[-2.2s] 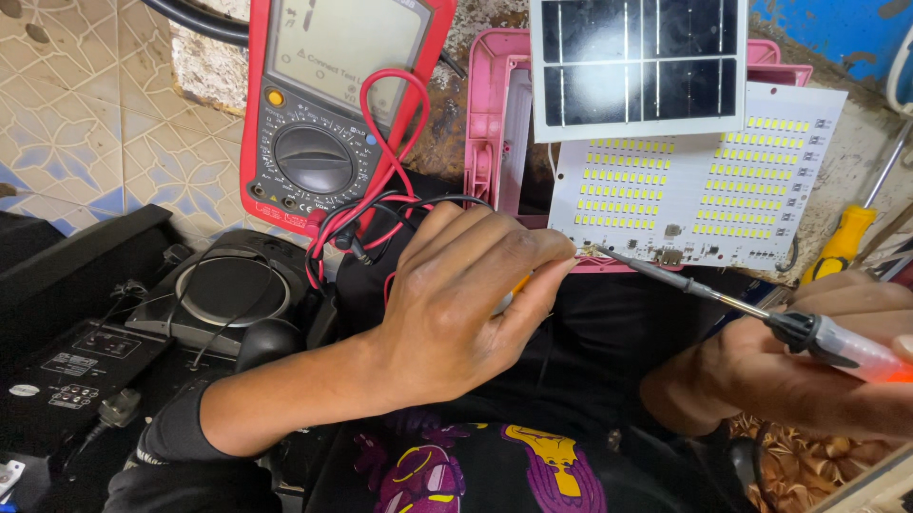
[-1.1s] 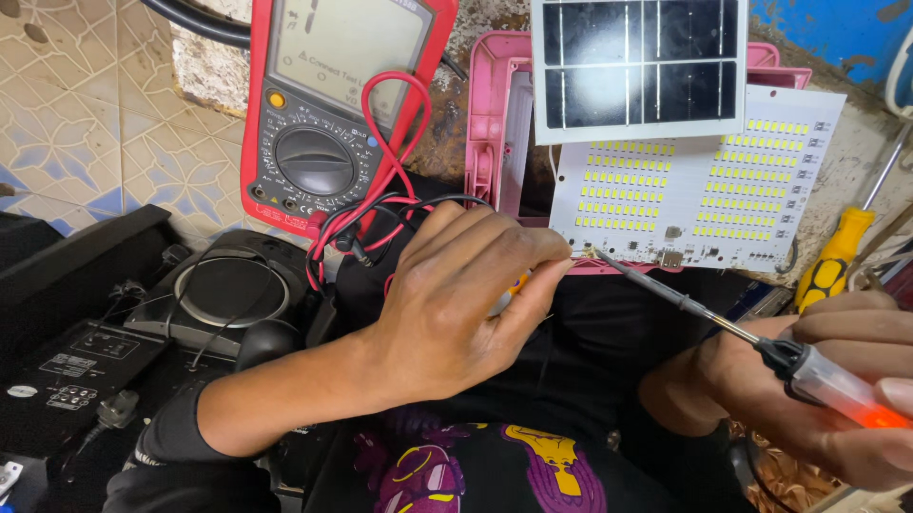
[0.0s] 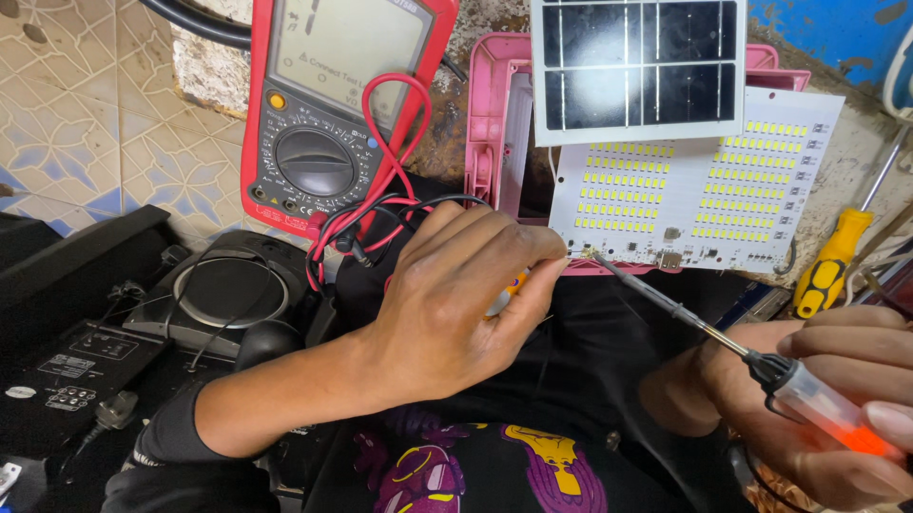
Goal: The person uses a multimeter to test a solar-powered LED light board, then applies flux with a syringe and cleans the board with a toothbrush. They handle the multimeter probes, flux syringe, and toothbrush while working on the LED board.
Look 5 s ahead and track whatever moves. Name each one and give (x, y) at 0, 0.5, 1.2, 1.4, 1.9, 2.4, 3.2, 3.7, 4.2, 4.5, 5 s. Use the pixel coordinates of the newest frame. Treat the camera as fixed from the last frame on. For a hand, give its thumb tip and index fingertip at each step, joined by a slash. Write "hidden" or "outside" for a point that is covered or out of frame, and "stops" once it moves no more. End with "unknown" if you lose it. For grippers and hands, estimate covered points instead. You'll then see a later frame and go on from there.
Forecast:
soldering iron with glowing clear handle: (787, 385) (780, 381) (782, 388) (775, 385) (774, 382) (816, 392) (734, 427) (718, 418) (718, 419) (726, 419) (725, 415)
solder wire spool with orange label: (505, 295) (504, 298) (505, 298) (501, 299) (501, 300) (500, 304) (496, 302) (489, 295) stops
left hand: (559, 254)/(549, 265) (559, 256)/(549, 267) (558, 257)/(548, 268) (554, 257)/(545, 269) (553, 257)/(543, 268) (551, 264)/(544, 272) (548, 266)/(543, 272) (539, 260)/(532, 267) stops
right hand: (846, 452)/(863, 428) (874, 472)/(827, 421) (870, 476)/(831, 420) (823, 464)/(867, 451) (877, 474)/(806, 416) (912, 482)/(816, 416) outside/(789, 460) (740, 500)/(778, 462) (750, 507)/(777, 459) outside/(787, 459) (758, 506)/(795, 457)

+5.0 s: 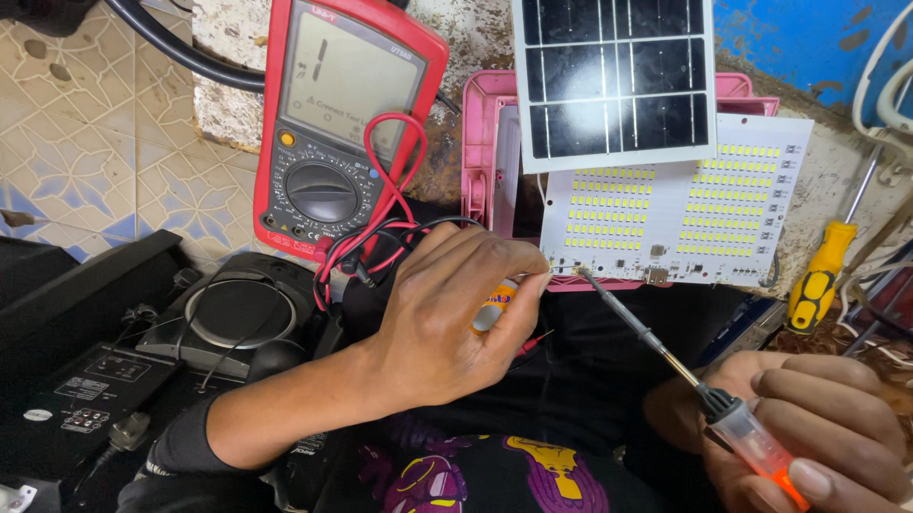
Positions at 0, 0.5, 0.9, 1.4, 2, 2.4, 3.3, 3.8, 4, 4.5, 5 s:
soldering iron with glowing clear handle: (729, 419) (742, 427) (734, 422) (733, 420) (737, 422) (734, 422) (727, 415) (727, 420) (737, 424) (748, 422) (748, 423)
right hand: (764, 507)/(799, 458) outside/(809, 452) (793, 508)/(804, 457) (785, 501)/(790, 455) (791, 502)/(794, 456) (789, 498)/(797, 455) (778, 500)/(784, 448) (783, 506)/(789, 453) (803, 509)/(800, 458) outside/(818, 456) outside/(813, 453)

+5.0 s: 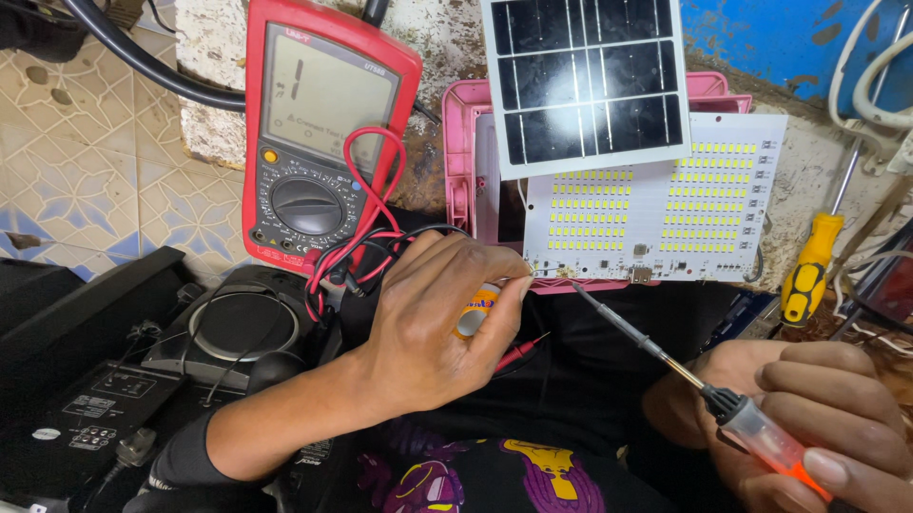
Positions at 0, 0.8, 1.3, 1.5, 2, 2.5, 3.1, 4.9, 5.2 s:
soldering iron with glowing clear handle: (736, 418) (751, 426) (811, 413) (820, 400) (814, 415) outside outside hidden hidden
solder wire spool with orange label: (476, 312) (475, 311) (472, 321) (470, 322) (466, 316) (452, 292) outside outside outside
left hand: (522, 275)/(517, 282) (535, 287)/(532, 285) (533, 282)/(527, 283) (527, 281)/(523, 280) (523, 290)/(520, 291) (529, 292)/(525, 276) outside unknown
right hand: outside/(801, 445) outside/(789, 445) (877, 495)/(870, 422) (880, 447)/(842, 412) (849, 445)/(881, 468) outside outside unknown

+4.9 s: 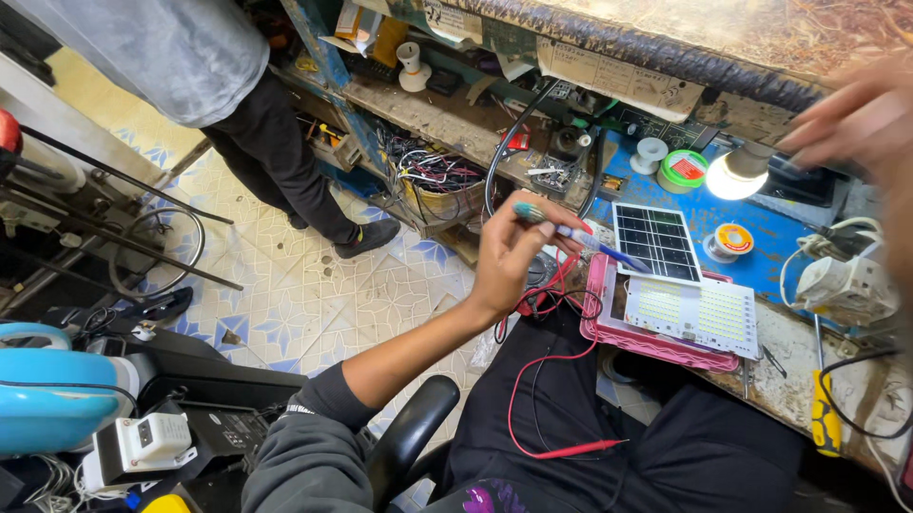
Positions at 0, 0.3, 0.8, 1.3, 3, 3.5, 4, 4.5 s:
blue and white toothbrush: (582, 238) (625, 290) (683, 394) (713, 455) (709, 446) (718, 443) (751, 449) (742, 457)
clear plastic bottle with white cap: hidden hidden hidden hidden hidden hidden (536, 65) (658, 359)
left hand: (552, 224)/(561, 221) (607, 265)/(602, 245) (638, 281)/(656, 262) (389, 97)/(409, 102) (444, 92)/(412, 64) unknown
right hand: (857, 95)/(804, 118) (648, 340)/(636, 300) (692, 428)/(685, 400) (726, 486)/(739, 490) (719, 466)/(742, 479) (731, 464)/(746, 479) (751, 473)/(749, 467) (753, 492)/(726, 469)

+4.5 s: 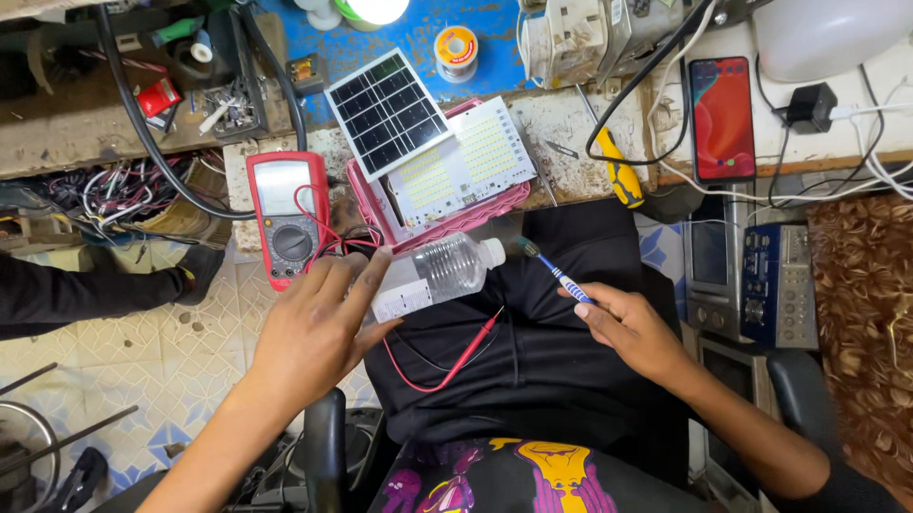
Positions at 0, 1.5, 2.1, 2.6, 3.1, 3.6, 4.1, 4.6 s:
blue and white toothbrush: (562, 279) (550, 290) (552, 290) (553, 289) (548, 289) (525, 288) (514, 290) (509, 287)
clear plastic bottle with white cap: (421, 279) (404, 275) (404, 277) (406, 279) (412, 288) (240, 149) (311, 43) hidden
left hand: (401, 323)/(386, 251) (360, 306)/(375, 266) (356, 306)/(373, 267) (361, 307)/(375, 271) (377, 315)/(377, 268) (292, 199)/(226, 135) (318, 33)/(287, 3) unknown
right hand: (581, 307)/(558, 295) (572, 313)/(548, 303) (572, 312)/(548, 303) (572, 312)/(548, 302) (570, 313)/(545, 303) (546, 314)/(523, 307) (533, 314)/(513, 309) (537, 301)/(513, 291)

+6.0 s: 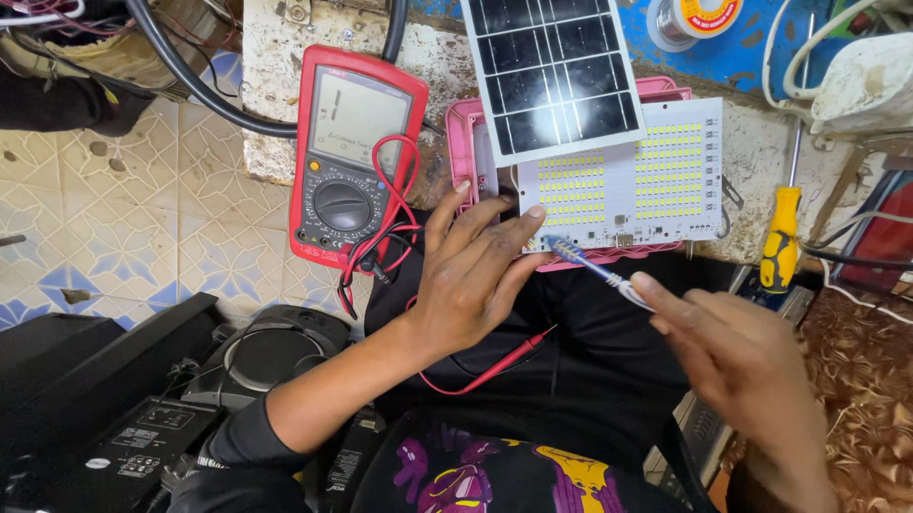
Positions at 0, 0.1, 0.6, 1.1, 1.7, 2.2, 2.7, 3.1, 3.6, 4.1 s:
blue and white toothbrush: (609, 278) (608, 279) (619, 286) (604, 278) (626, 287) (630, 301) (605, 288) (603, 281) (595, 285) (606, 292)
right hand: (665, 324)/(646, 276) (663, 322)/(641, 276) (670, 332)/(649, 284) (656, 326)/(638, 282) (683, 340)/(661, 290) (682, 345)/(664, 302) (643, 334)/(633, 294) (643, 334)/(633, 293) (633, 330)/(624, 292) (641, 339)/(633, 301)

